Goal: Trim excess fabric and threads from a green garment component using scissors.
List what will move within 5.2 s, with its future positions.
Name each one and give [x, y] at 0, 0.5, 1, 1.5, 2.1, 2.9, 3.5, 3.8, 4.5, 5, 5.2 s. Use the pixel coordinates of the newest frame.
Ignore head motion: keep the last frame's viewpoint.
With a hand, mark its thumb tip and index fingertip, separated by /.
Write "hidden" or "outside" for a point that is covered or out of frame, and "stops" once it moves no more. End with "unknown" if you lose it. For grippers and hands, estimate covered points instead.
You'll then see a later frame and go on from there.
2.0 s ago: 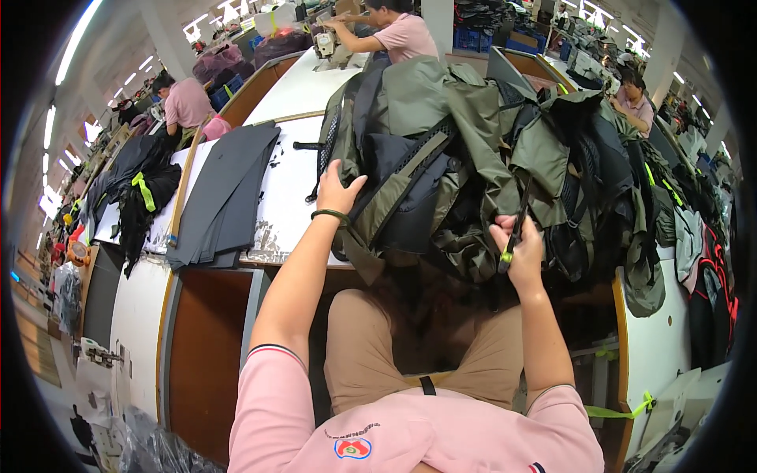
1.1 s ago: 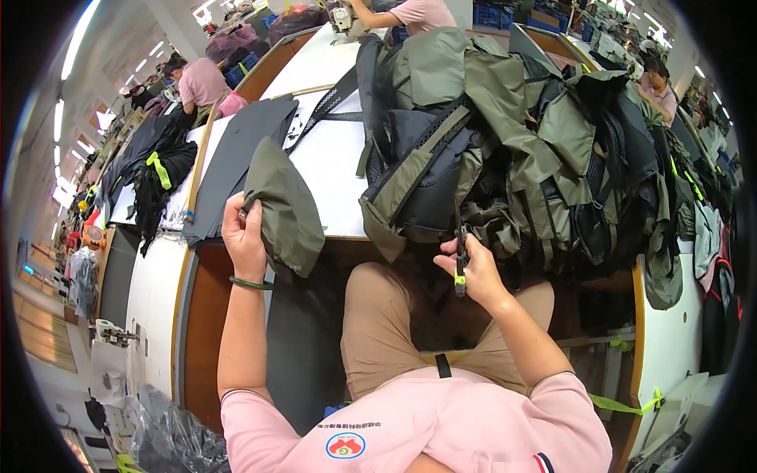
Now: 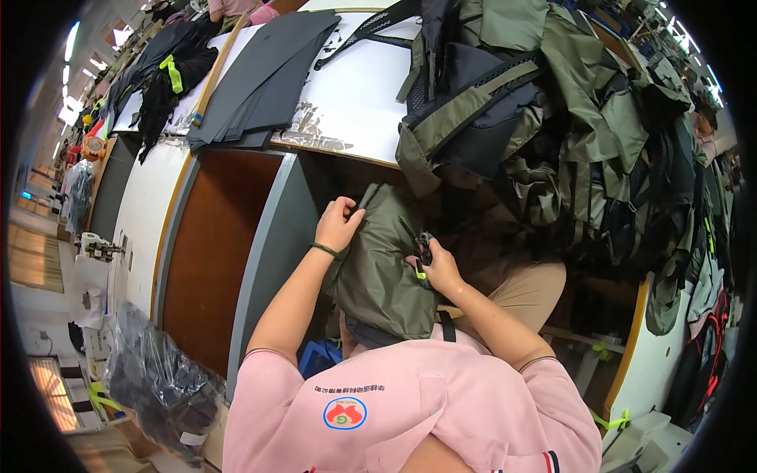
black scissors with neon ribbon: [423, 251] [440, 237] [486, 219] [486, 238] [471, 246] [501, 263] [504, 255] [474, 264] [496, 286] [506, 269] [510, 259]
olive green fabric piece with black straps: [381, 266] [388, 263] [391, 255] [402, 274] [407, 279] [413, 280] [413, 280] [404, 264] stops
left hand: [360, 211]/[354, 213] [368, 206]/[362, 201] [350, 200]/[354, 202] [406, 252]/[410, 253] [437, 279]/[440, 274] [435, 286]/[444, 281] [436, 288]/[442, 283] [432, 311]/[434, 301] [419, 308]/[424, 307] [419, 308]/[424, 306] [427, 300]/[432, 298]
right hand: [408, 262]/[425, 251] [422, 248]/[435, 233] [457, 235]/[468, 212] [451, 265]/[465, 248] [460, 274]/[470, 255] [523, 261]/[534, 243] [518, 252]/[533, 238] [462, 302]/[469, 281] [518, 280]/[528, 266] [517, 275]/[535, 259] [484, 298]/[497, 265]

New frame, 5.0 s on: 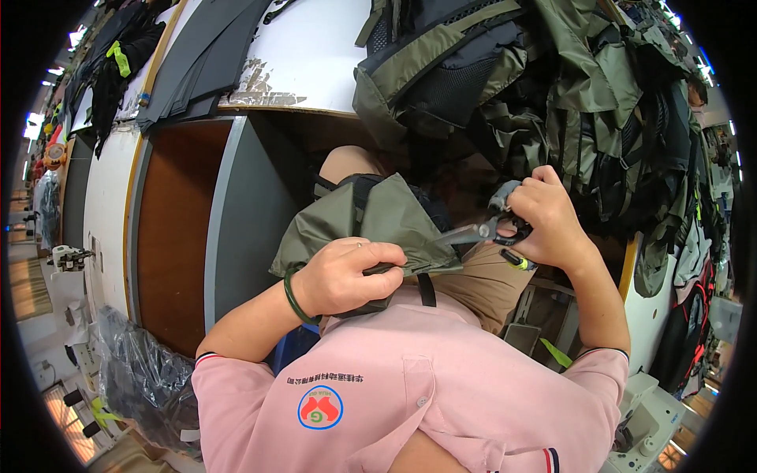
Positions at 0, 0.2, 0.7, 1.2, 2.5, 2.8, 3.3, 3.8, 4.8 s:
black scissors with neon ribbon: [487, 229] [493, 220] [498, 204] [504, 228] [477, 253] [480, 253] [470, 249] [468, 246] [459, 263]
olive green fabric piece with black straps: [369, 231] [370, 226] [384, 239] [391, 246] [381, 239] [383, 240] [379, 237] [379, 235] [379, 231]
left hand: [389, 279]/[394, 278] [397, 271]/[403, 269] [367, 251]/[357, 232] [387, 248]/[387, 237] [410, 284]/[409, 269] [411, 289]/[410, 273] [413, 292]/[411, 278] unknown
right hand: [500, 236]/[521, 218] [464, 266]/[477, 227] [469, 242]/[478, 223] [474, 261]/[483, 244] [491, 277]/[507, 249] [492, 276]/[511, 242] [492, 259]/[509, 233] [500, 236]/[509, 220] [448, 284]/[460, 268]

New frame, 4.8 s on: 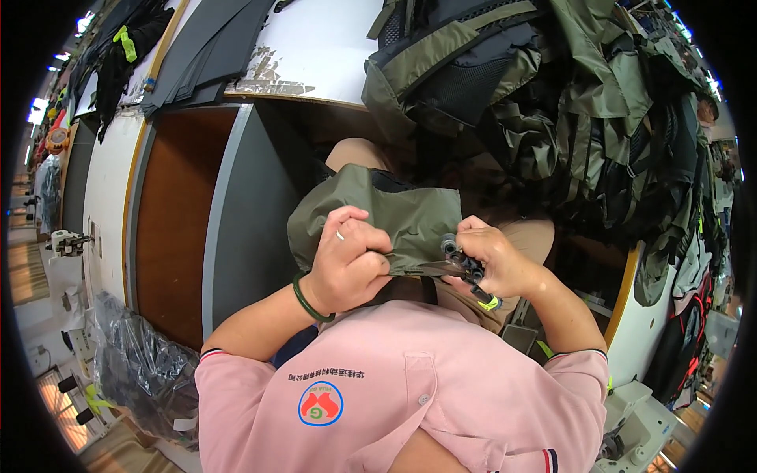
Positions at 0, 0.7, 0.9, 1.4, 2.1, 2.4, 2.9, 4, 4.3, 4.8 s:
black scissors with neon ribbon: [464, 261] [493, 244] [501, 246] [513, 219] [445, 232] [488, 232] [445, 245] [481, 247] [480, 244] [488, 244]
olive green fabric piece with black straps: [384, 225] [383, 238] [390, 241] [387, 225] [386, 222] [396, 225] [398, 222] [403, 219] stops
left hand: [387, 268]/[378, 270] [340, 261]/[342, 259] [360, 257]/[359, 252] [363, 264]/[375, 272] [395, 263]/[400, 260] [387, 263]/[392, 258] [397, 262]/[402, 255] [391, 268]/[401, 268] unknown
right hand: [451, 282]/[464, 267] [478, 264]/[498, 253] [481, 263]/[500, 254] [481, 262]/[496, 242] [424, 273]/[437, 253] [462, 255]/[482, 237] [432, 271]/[437, 248] [507, 243]/[523, 231] [506, 243]/[522, 231] [513, 239]/[529, 228]

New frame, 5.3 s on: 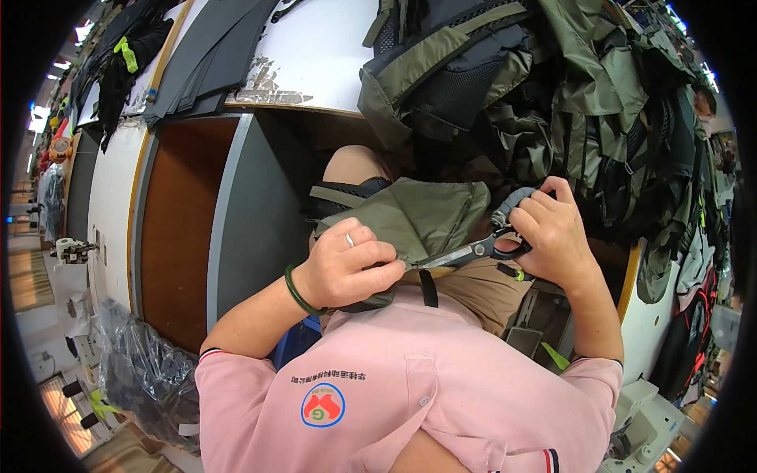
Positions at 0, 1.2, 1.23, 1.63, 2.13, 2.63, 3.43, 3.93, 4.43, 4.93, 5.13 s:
black scissors with neon ribbon: [483, 247] [499, 224] [502, 225] [488, 243] [476, 238] [471, 235] [478, 218] [463, 202] [467, 222] stops
left hand: [387, 270]/[397, 269] [396, 271]/[404, 267] [396, 275]/[406, 270] [397, 258]/[398, 248] [397, 254]/[409, 240] [399, 254]/[411, 239] [403, 257]/[417, 240] [398, 251]/[399, 228] [393, 253]/[385, 234] [408, 250]/[397, 235] [408, 250]/[399, 236]
right hand: [507, 241]/[525, 229] [457, 267]/[478, 251] [463, 261]/[483, 245] [484, 261]/[515, 240] [493, 257]/[509, 223] [496, 238]/[508, 218] [498, 221]/[517, 210] [437, 239]/[448, 224] [487, 224]/[503, 206] [494, 211]/[508, 202] [496, 208]/[511, 200]

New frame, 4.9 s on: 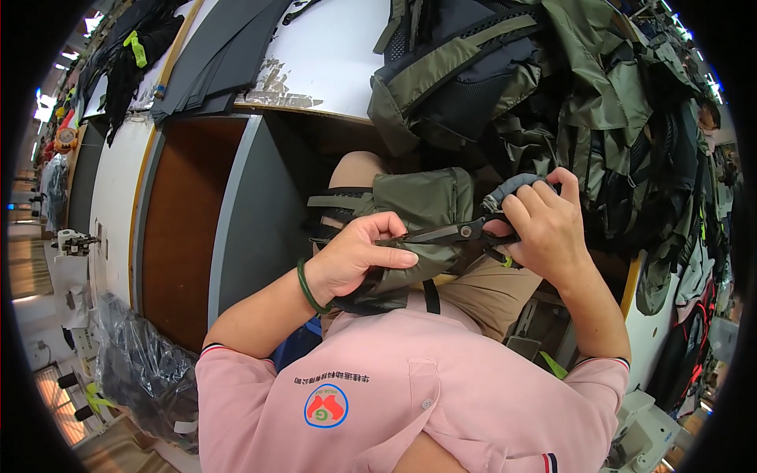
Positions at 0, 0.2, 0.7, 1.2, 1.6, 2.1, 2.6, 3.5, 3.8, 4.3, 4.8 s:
black scissors with neon ribbon: [471, 231] [471, 231] [492, 221] [464, 249] [470, 253] [472, 248] [515, 175] [475, 215] [480, 222] [485, 202] [523, 127]
olive green and black mesh fabric piece: [451, 78] [451, 78] [451, 78] [451, 78] [451, 78] [451, 78] [451, 78] [451, 78] [449, 75] [399, 97] [297, 151]
left hand: [413, 258]/[403, 243] [414, 259]/[405, 244] [416, 260]/[400, 247] [378, 267]/[377, 273] [378, 266]/[377, 272] [388, 266]/[383, 269] [286, 340]/[291, 329] [454, 30]/[406, 24] [411, 67]/[400, 55] [136, 80]/[171, 58] unknown
right hand: [498, 222]/[513, 214] [501, 219]/[516, 212] [482, 240]/[510, 219] [450, 269]/[466, 254] [490, 248]/[506, 233] [495, 237]/[513, 229] [499, 200]/[528, 187] [451, 232]/[475, 219] [457, 235]/[481, 225] [451, 219]/[470, 204] [460, 153]/[486, 102]

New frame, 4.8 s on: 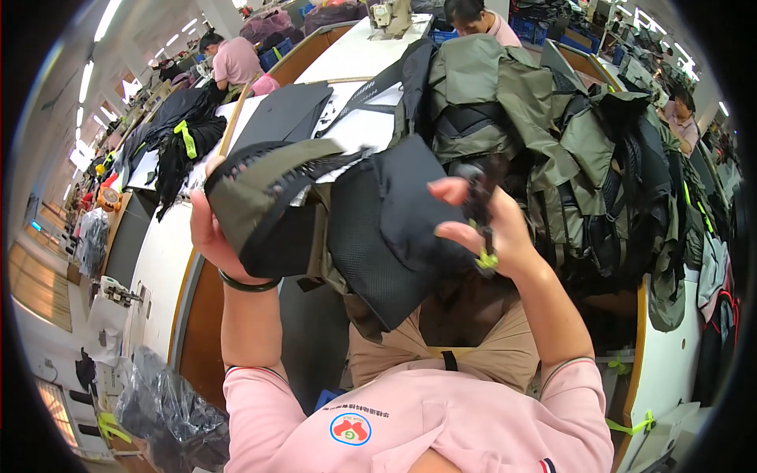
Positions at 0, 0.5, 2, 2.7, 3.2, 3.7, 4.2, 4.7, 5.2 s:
black scissors with neon ribbon: [478, 207] [413, 197] [366, 289] [425, 139] [447, 257] [479, 218] [474, 221] [467, 231] [461, 247]
olive green and black mesh fabric piece: [355, 225] [362, 293] [349, 294] [394, 282] [386, 314] [387, 276] [394, 275] [395, 292] [397, 301]
left hand: [180, 199]/[227, 155] [325, 365]/[336, 358] [266, 263]/[277, 247] [319, 277]/[341, 262] [316, 293]/[342, 291] [304, 292]/[301, 275] [384, 282]/[384, 275] [379, 271]/[372, 265] [386, 284]/[386, 281]
right hand: [440, 233]/[453, 197] [409, 225]/[422, 205] [372, 291]/[369, 276] [430, 167]/[451, 156] [422, 270]/[436, 271] [433, 262]/[449, 246] [431, 259]/[446, 248] [430, 266]/[447, 249] [437, 268]/[450, 249]

